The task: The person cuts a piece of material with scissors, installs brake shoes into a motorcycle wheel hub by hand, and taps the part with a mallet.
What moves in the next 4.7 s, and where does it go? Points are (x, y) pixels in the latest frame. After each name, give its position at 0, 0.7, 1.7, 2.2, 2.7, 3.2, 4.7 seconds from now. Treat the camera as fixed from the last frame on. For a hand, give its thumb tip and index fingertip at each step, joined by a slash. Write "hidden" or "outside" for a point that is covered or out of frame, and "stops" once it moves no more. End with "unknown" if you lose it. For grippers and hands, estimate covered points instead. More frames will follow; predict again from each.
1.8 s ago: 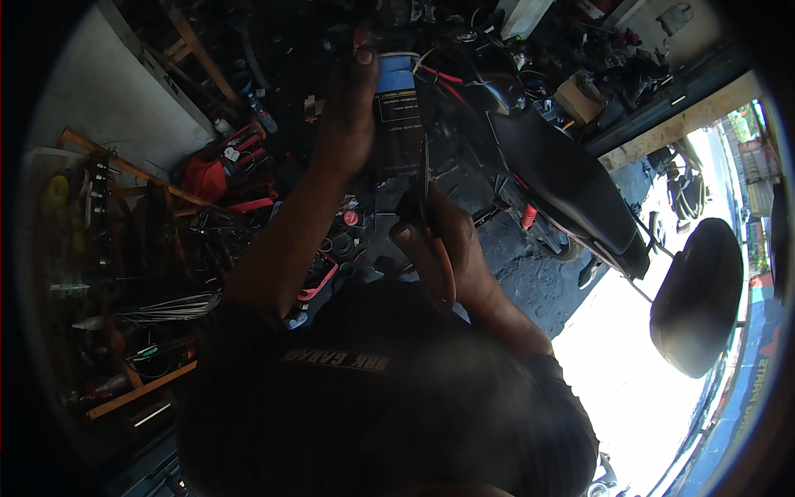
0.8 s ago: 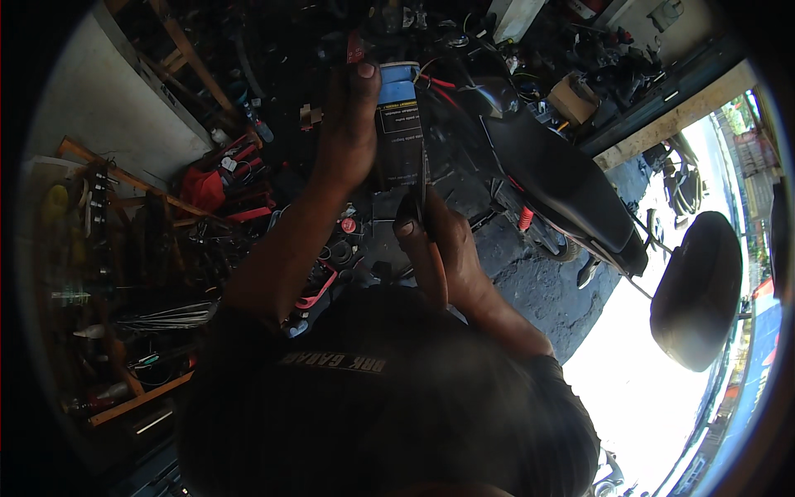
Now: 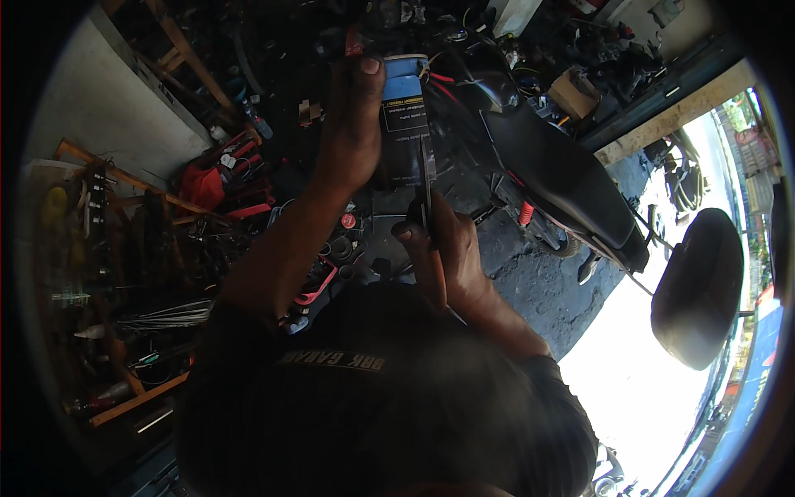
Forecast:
black and blue cut-open can: (402, 122) (411, 132) (419, 142) (427, 161) (422, 164) (421, 167) (398, 172)
left hand: (385, 80)/(384, 68) (376, 75)/(390, 78) (398, 91)/(400, 81) (409, 112)/(416, 99) (409, 124)/(408, 108) (410, 127)/(404, 108) (388, 141)/(377, 125)
right hand: (403, 227)/(414, 212) (405, 222)/(414, 200) (406, 233)/(437, 206) (399, 229)/(437, 202) (396, 235)/(432, 190) (400, 224)/(423, 194) (396, 222)/(414, 191)

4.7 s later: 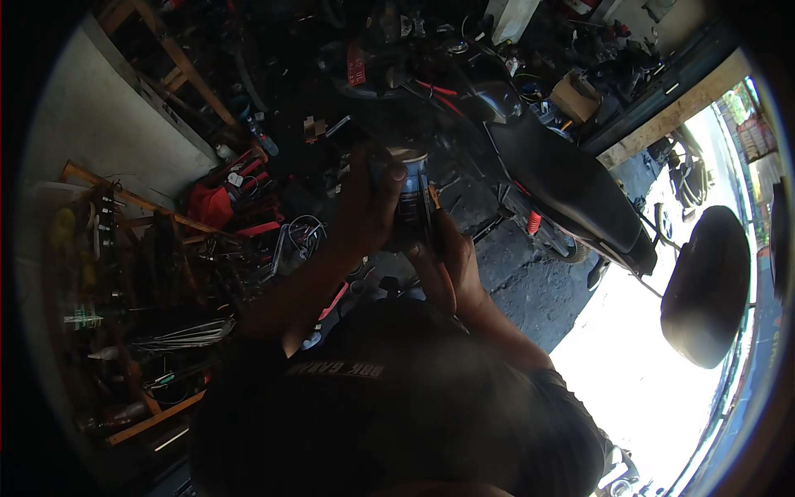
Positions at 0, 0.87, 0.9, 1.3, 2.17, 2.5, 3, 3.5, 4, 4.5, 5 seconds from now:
orange-handled scissors: (431, 239) (427, 248) (421, 248) (408, 268) (381, 265) (424, 255) (405, 246) (371, 247) (288, 261) (307, 261) (459, 311)
black and blue cut-open can: (407, 196) (321, 158) (315, 171) hidden hidden hidden hidden hidden hidden hidden hidden
thin metal strip: hidden hidden hidden hidden (319, 215) (334, 209) (387, 214) (342, 225) (269, 254) (244, 242) (417, 265)
left hand: (397, 167)/(384, 149) (343, 164)/(323, 141) (332, 171)/(312, 154) (287, 253)/(284, 264) (303, 188)/(318, 182) (332, 187)/(344, 186) (380, 207)/(377, 206) (341, 223)/(342, 223) (267, 248)/(266, 244) (242, 237)/(242, 233) (412, 240)/(404, 222)
right hand: (408, 246)/(424, 215) (407, 249)/(419, 243) (402, 252)/(417, 246) (391, 275)/(408, 270) (372, 284)/(376, 240) (398, 278)/(401, 239) (378, 251)/(387, 207) (342, 247)/(346, 214) (266, 269)/(274, 231) (291, 287)/(304, 253) (432, 307)/(443, 298)

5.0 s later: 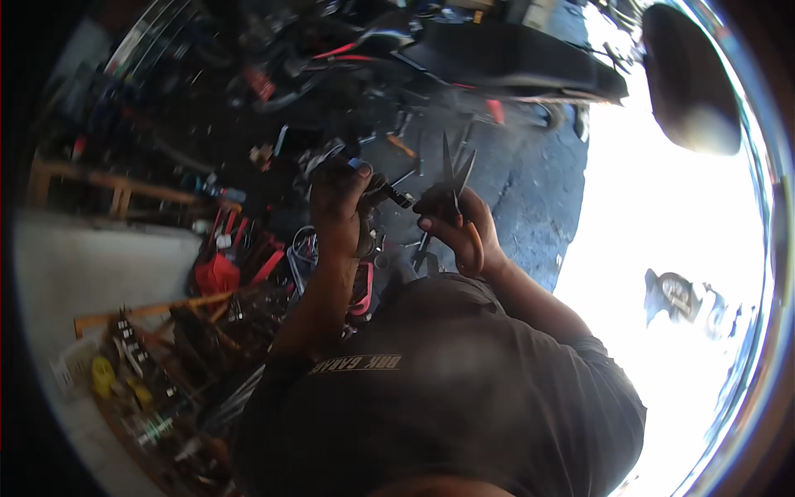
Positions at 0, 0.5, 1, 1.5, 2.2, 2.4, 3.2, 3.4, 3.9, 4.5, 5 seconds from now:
orange-handled scissors: (457, 211) (646, 300) (690, 304) (724, 293) (723, 169) (726, 155) (702, 72) (698, 65) (690, 44) (660, 17) hidden
thin metal strip: (390, 190) (629, 275) (684, 275) (718, 271) (716, 164) (713, 140) (696, 72) (692, 63) (682, 42) (644, 11) hidden
left hand: (368, 170)/(355, 161) (626, 250)/(622, 243) (687, 261)/(686, 257) (717, 262)/(719, 263) (716, 163)/(718, 162) (717, 148)/(720, 146) (694, 70)/(695, 69) (691, 60)/(691, 60) (679, 39)/(679, 40) (644, 11)/(644, 12) (628, 0)/outside
right hand: (428, 221)/(435, 209) (637, 289)/(642, 285) (686, 295)/(681, 292) (718, 282)/(719, 286) (719, 171)/(718, 170) (722, 157)/(722, 156) (700, 76)/(699, 75) (696, 68)/(695, 67) (686, 45)/(687, 45) (661, 22)/(660, 20) (631, 1)/outside

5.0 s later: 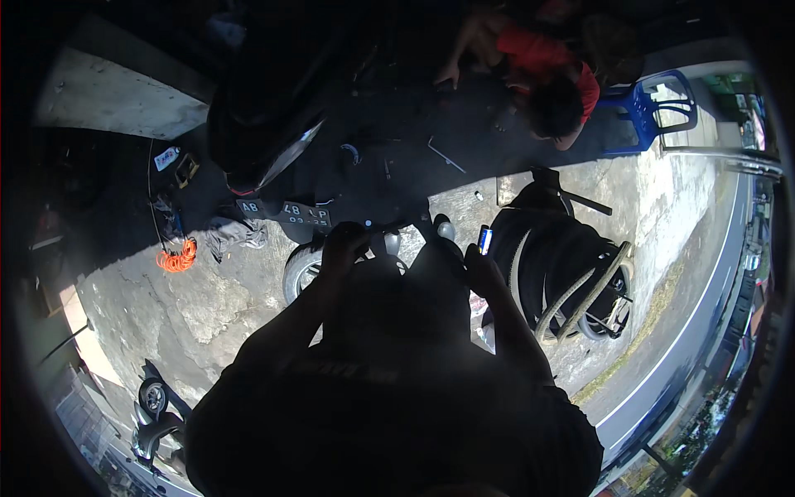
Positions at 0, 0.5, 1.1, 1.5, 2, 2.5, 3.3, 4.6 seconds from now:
left hand: (368, 246)/(368, 241) (374, 221)/(371, 224) (320, 152)/(318, 148) (316, 141)/(312, 136) (317, 138)/(319, 132) (318, 144)/(318, 140) (318, 146)/(316, 140) (318, 142)/(311, 141)
right hand: (454, 267)/(466, 257) (399, 174)/(395, 170) (391, 169)/(383, 173) (325, 132)/(318, 129) (322, 130)/(316, 130) (320, 137)/(318, 135) (319, 142)/(318, 139) (309, 130)/(305, 135)

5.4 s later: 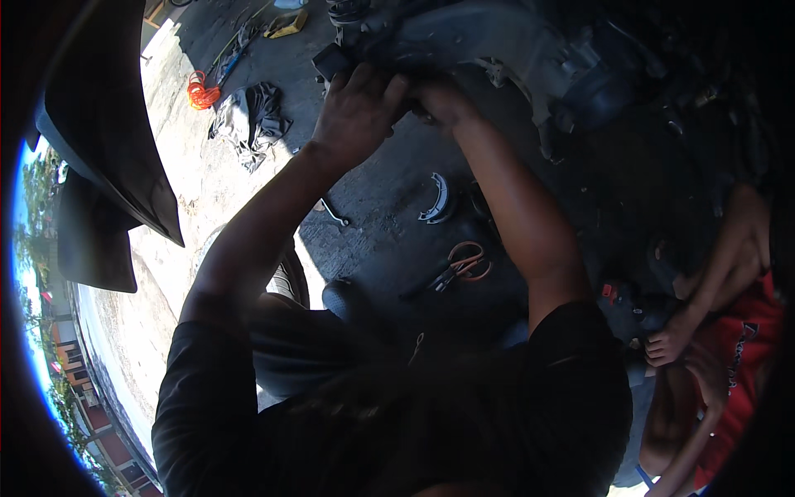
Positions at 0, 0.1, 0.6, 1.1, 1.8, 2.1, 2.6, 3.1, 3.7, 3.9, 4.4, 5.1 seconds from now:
left hand: (395, 109)/(404, 80) (391, 111)/(400, 81) (387, 105)/(401, 82) (385, 113)/(405, 84) (387, 88)/(393, 81) (382, 107)/(394, 88) (385, 116)/(389, 94) (409, 112)/(403, 91) (416, 110)/(408, 68) (427, 123)/(429, 90) (360, 173)/(379, 173) (347, 206)/(352, 188)
right hand: (396, 78)/(396, 80) (397, 78)/(396, 79) (407, 85)/(402, 86) (410, 81)/(401, 77) (401, 84)/(395, 80) (407, 83)/(399, 83) (413, 93)/(408, 90) (414, 96)/(410, 84) (394, 91)/(410, 80) (382, 88)/(402, 71) (436, 223)/(437, 209) (461, 271)/(448, 260)

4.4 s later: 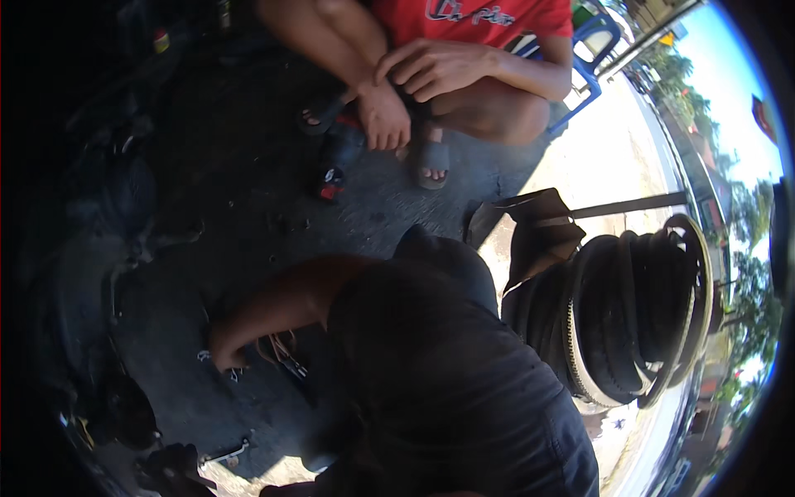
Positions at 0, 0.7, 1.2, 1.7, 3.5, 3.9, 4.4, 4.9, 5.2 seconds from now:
orange-handled scissors: (283, 350) (291, 364) (281, 356) (214, 409) (202, 432) (234, 411) (288, 388) (285, 394) (304, 375)
thin metal strip: hidden (215, 461) (188, 452) (164, 434) (178, 439) (206, 423) (265, 404) (266, 401) (250, 418)
left hand: (162, 446)/(167, 428) (193, 459)/(185, 446) (177, 453)/(167, 440) (169, 442)/(157, 437) (187, 449)/(164, 445) (218, 424)/(207, 418) (273, 398)/(268, 395) (271, 397)/(271, 394) (258, 410)/(253, 410)
right hand: (245, 363)/(235, 356) (295, 347)/(284, 357) (293, 344)/(274, 351) (245, 401)/(214, 399) (228, 427)/(205, 422) (252, 411)/(244, 407) (296, 392)/(300, 385) (299, 403)/(297, 393) (329, 381)/(319, 373)

